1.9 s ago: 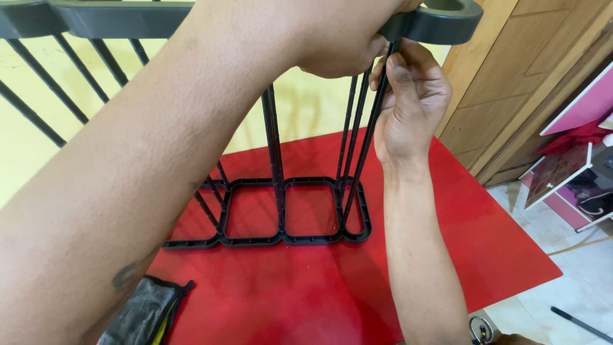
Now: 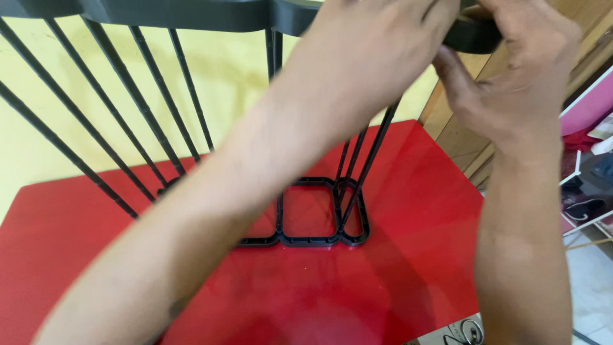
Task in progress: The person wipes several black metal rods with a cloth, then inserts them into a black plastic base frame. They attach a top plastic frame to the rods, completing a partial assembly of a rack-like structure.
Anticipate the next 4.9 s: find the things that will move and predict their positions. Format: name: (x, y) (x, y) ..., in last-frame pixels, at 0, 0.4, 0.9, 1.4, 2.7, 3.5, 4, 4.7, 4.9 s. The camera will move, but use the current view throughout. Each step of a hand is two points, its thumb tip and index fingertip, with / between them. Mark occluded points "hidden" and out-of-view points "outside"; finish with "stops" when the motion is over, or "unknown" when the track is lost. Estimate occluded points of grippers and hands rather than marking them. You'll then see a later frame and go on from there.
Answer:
black plastic top frame: (230, 10) (257, 6) outside outside outside outside outside outside outside
left hand: (406, 38)/outside (411, 64)/(420, 50) (432, 73)/(430, 52) (409, 38)/(403, 22) (418, 79)/(415, 20) (396, 73)/(448, 14) (400, 77)/(442, 7) (384, 7)/outside (385, 5)/outside
right hand: (449, 59)/(467, 11) (471, 69)/(471, 21) (484, 92)/(474, 36) outside (408, 87)/(401, 67) (436, 45)/(434, 19) (427, 38)/(415, 23) (403, 20)/(389, 16) (409, 18)/(398, 13)

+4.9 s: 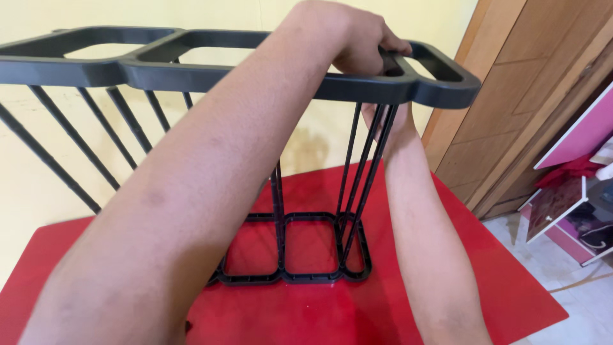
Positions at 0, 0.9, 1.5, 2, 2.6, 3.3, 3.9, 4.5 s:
black plastic top frame: (235, 59) (221, 70) (221, 74) (215, 59) (213, 57) (213, 57) (218, 51) (215, 50)
left hand: (366, 64)/(406, 48) (367, 91)/(390, 43) (359, 103)/(389, 52) (363, 95)/(394, 40) (352, 48)/(381, 14) (344, 40)/(365, 39) (368, 50)/(398, 37) (358, 54)/(383, 40)
right hand: (388, 70)/(379, 66) (361, 69)/(353, 70) (360, 59)/(354, 63) (370, 59)/(364, 65) (366, 54)/(364, 60) (375, 51)/(364, 53) (379, 58)/(375, 64) (385, 64)/(368, 67)

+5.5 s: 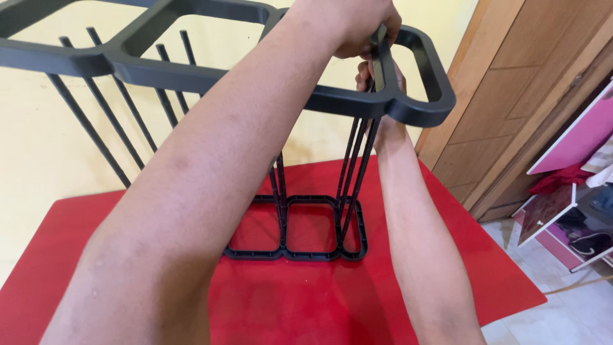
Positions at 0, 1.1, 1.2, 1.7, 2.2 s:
black plastic top frame: (220, 46) (233, 38) (233, 38) (231, 37) (240, 36)
left hand: (362, 44)/(378, 31) (401, 41)/(380, 52) (397, 42)/(380, 53) (400, 41)/(391, 44) (392, 42)/(378, 57)
right hand: (372, 56)/(366, 59) (390, 54)/(379, 64) (388, 56)/(376, 63) (387, 56)/(376, 67) (401, 52)/(386, 66)

